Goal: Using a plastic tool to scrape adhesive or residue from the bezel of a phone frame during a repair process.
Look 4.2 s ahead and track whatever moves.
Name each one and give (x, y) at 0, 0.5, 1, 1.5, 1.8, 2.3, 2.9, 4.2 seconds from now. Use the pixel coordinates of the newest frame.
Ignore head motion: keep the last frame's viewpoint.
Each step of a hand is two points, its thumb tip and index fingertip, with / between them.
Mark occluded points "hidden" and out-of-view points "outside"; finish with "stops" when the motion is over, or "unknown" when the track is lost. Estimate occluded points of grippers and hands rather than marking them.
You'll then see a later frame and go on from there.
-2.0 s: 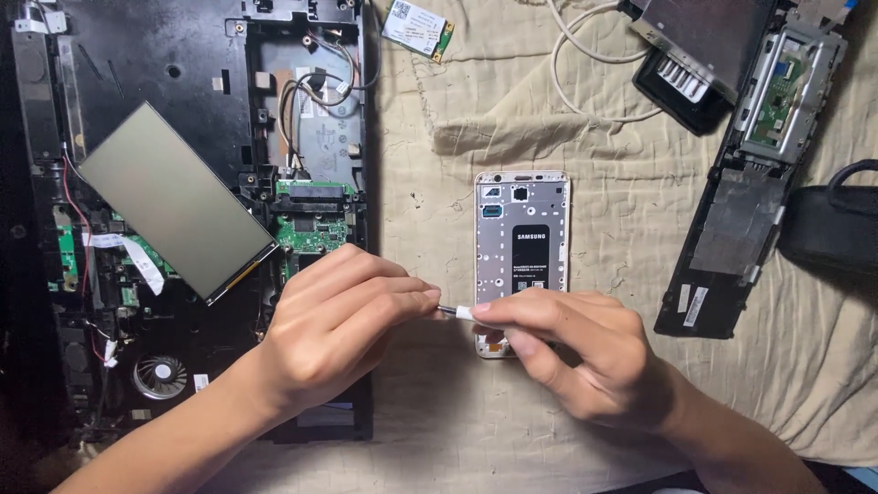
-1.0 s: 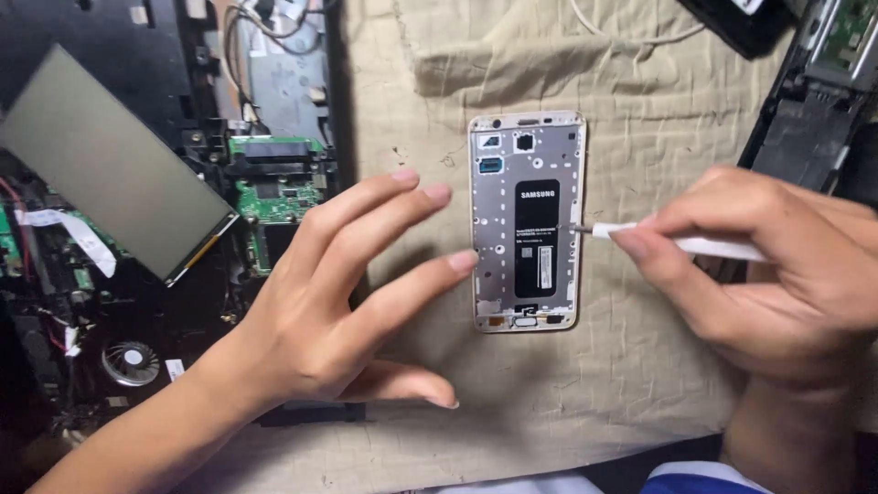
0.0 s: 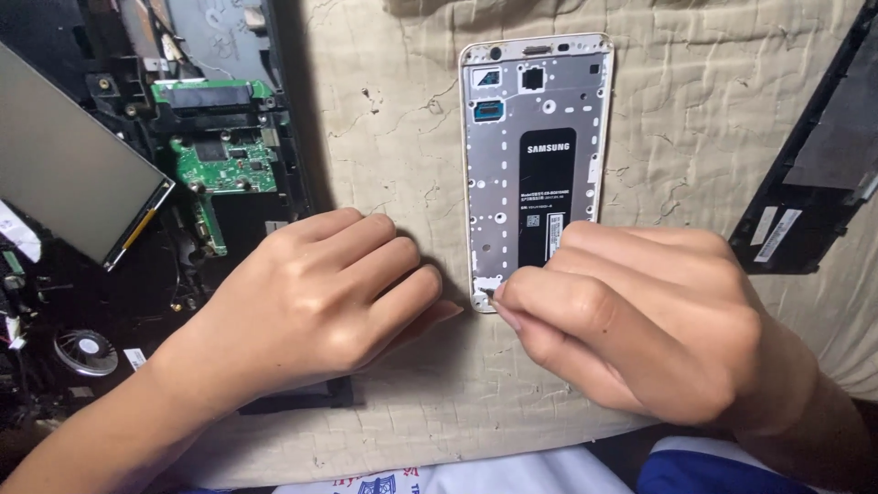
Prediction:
white precision screwdriver: (494, 295) (476, 284) (471, 288) (472, 283) (477, 280) (479, 280) (557, 354) (518, 329)
left hand: (457, 290)/(394, 293) (445, 269)/(395, 291) (443, 263)/(396, 287) (437, 266)/(422, 279) (456, 303)/(460, 275) (464, 320)/(459, 273) (440, 270)/(405, 274) (455, 303)/(472, 281)
right hand: (505, 298)/(507, 278) (492, 290)/(497, 270) (482, 291)/(492, 272) (485, 288)/(492, 262) (489, 282)/(499, 256) (496, 288)/(501, 268) (468, 319)/(483, 300) (510, 366)/(499, 340)

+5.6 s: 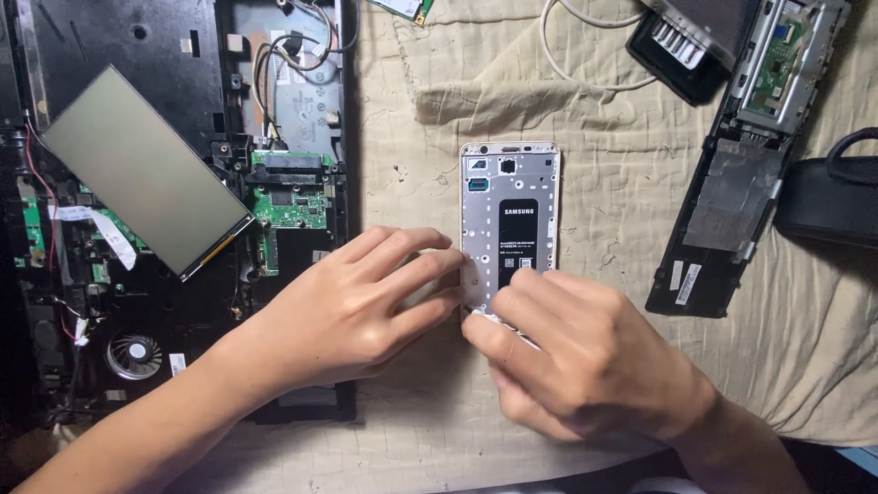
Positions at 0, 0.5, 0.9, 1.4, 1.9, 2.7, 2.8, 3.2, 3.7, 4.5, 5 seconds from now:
white precision screwdriver: (510, 329) (481, 319) (493, 319) hidden hidden hidden hidden (477, 314) (490, 319) (511, 328) (510, 330)
left hand: (436, 300)/(448, 295) (441, 301)/(450, 295) (443, 305)/(455, 293) (438, 309)/(468, 287) (433, 310)/(462, 290) (432, 309)/(460, 291) (430, 307)/(466, 291) (434, 305)/(462, 295) (435, 309)/(462, 293) stops
right hand: (498, 349)/(479, 328) (474, 339)/(465, 328) (468, 331)/(462, 316) (473, 336)/(455, 318) (462, 323)/(468, 317) (467, 324)/(463, 310) (474, 316)/(471, 303) (475, 339)/(473, 337) (478, 327)/(464, 319) (490, 343)/(474, 329) (471, 343)/(467, 316)

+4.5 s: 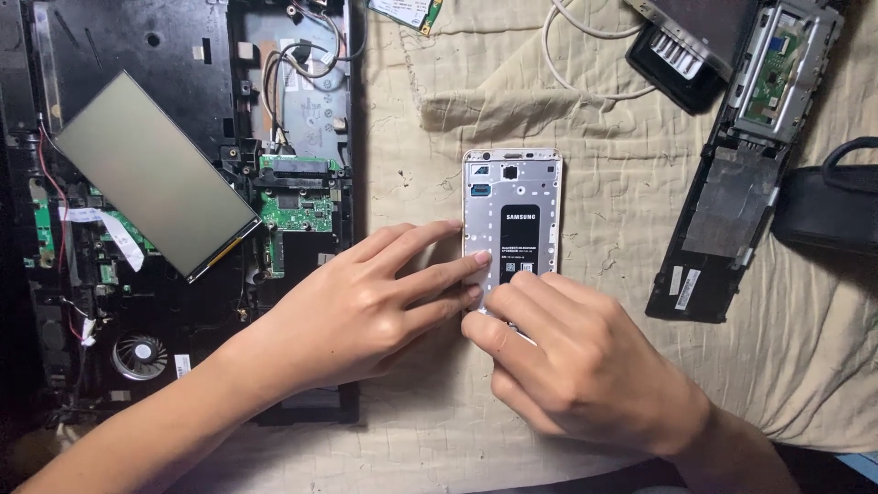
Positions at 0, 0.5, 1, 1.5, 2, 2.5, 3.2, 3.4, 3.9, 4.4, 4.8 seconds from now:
white precision screwdriver: (513, 328) (512, 331) (511, 333) (510, 336) (514, 336) (511, 336) (512, 336) (514, 340) (540, 334) (556, 324) (546, 326)
left hand: (437, 310)/(470, 292) (439, 311)/(470, 291) (450, 318)/(475, 287) (441, 308)/(473, 293) (446, 311)/(475, 287) (445, 310)/(472, 291) (444, 308)/(472, 294) (442, 310)/(470, 295) (397, 209)/(397, 187) (403, 210)/(409, 190) (402, 213)/(414, 197)
right hand: (491, 343)/(476, 329) (473, 343)/(470, 316) (456, 350)/(477, 323) (479, 345)/(466, 325) (480, 341)/(462, 308) (483, 333)/(466, 318) (476, 338)/(457, 316) (473, 332)/(459, 317) (489, 337)/(471, 305) (502, 313)/(488, 290) (497, 311)/(483, 293)

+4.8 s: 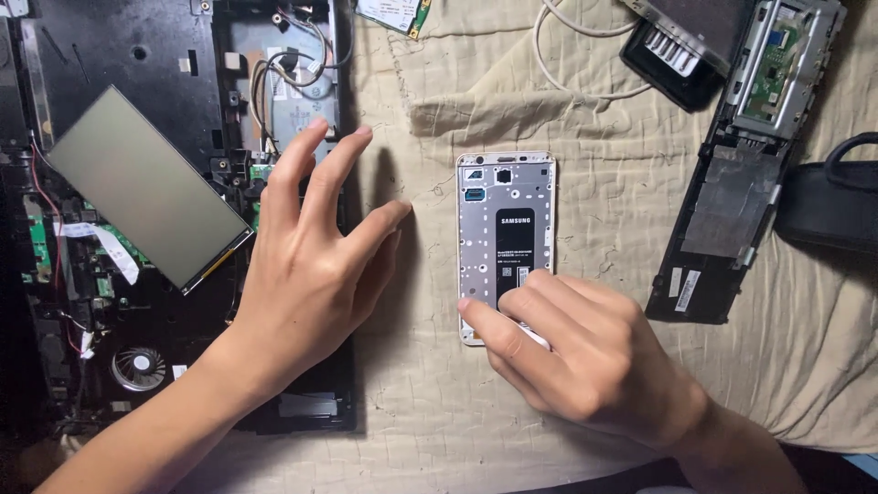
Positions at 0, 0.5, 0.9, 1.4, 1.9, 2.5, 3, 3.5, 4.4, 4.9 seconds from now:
white precision screwdriver: (534, 336) (531, 339) (532, 338) (539, 336) (533, 340) (550, 340) (552, 346) (556, 344) (541, 342) (539, 342)
left hand: (389, 222)/(400, 206) (387, 221)/(366, 236) (381, 211)/(361, 215) (384, 214)/(385, 238) (391, 207)/(370, 227) (408, 214)/(391, 209) (386, 199)/(377, 207) (398, 205)/(393, 212) (428, 266)/(414, 272) (411, 273)/(423, 276)
right hand: (484, 321)/(469, 304) (481, 327)/(464, 306) (478, 338)/(463, 308) (485, 329)/(472, 305) (478, 337)/(467, 310) (488, 338)/(475, 305) (493, 347)/(484, 313) (497, 339)/(481, 308) (488, 334)/(478, 312) (489, 337)/(475, 312)

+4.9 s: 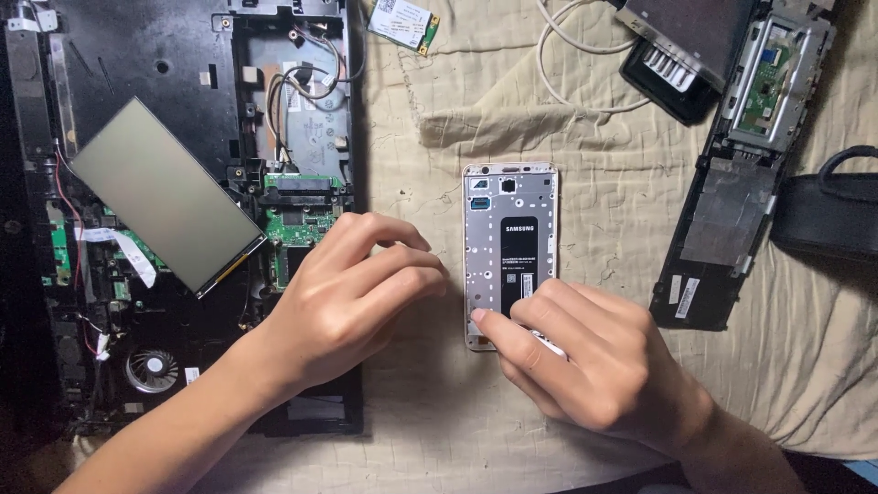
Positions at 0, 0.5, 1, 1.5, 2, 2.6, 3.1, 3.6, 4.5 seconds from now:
white precision screwdriver: (547, 344) (520, 321) (520, 328) (510, 335) (507, 336) (499, 333) (493, 332) (479, 324) (503, 204)
left hand: (424, 277)/(434, 280) (448, 330)/(413, 318) (439, 307)/(409, 311) (439, 307)/(406, 310) (444, 312)/(409, 315) (441, 306)/(405, 318) (443, 310)/(402, 321) (455, 349)/(413, 293) (494, 364)/(493, 313)
right hand: (499, 340)/(485, 315) (518, 334)/(530, 302) (513, 340)/(517, 314) (508, 350)/(516, 329) (502, 352)/(511, 327) (493, 347)/(495, 327) (492, 348)/(493, 331) (488, 347)/(489, 319) (515, 194)/(538, 197)

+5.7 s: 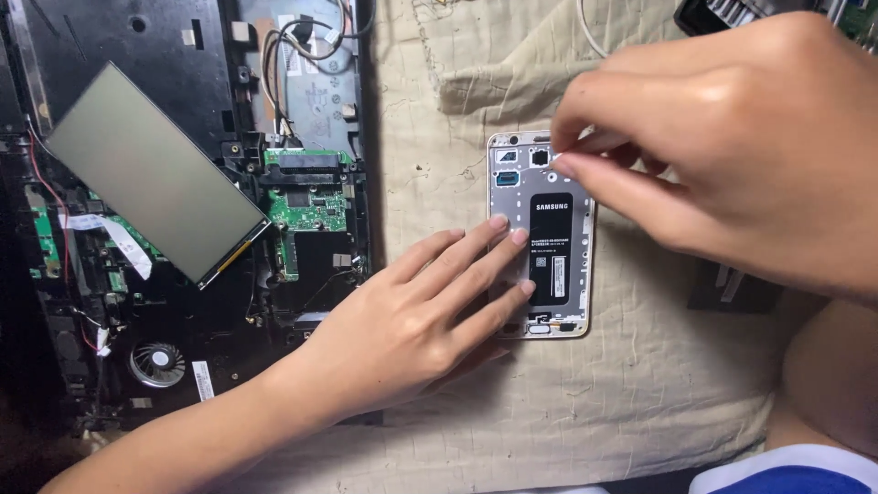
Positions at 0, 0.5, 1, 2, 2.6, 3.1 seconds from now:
white precision screwdriver: (556, 159) (583, 243) (608, 319) (661, 302) (619, 302) (587, 301)
left hand: (508, 328)/(526, 283) (471, 380)/(423, 380) (483, 360)/(540, 328) (489, 336)/(538, 318) (477, 340)/(542, 319) (486, 344)/(543, 321)

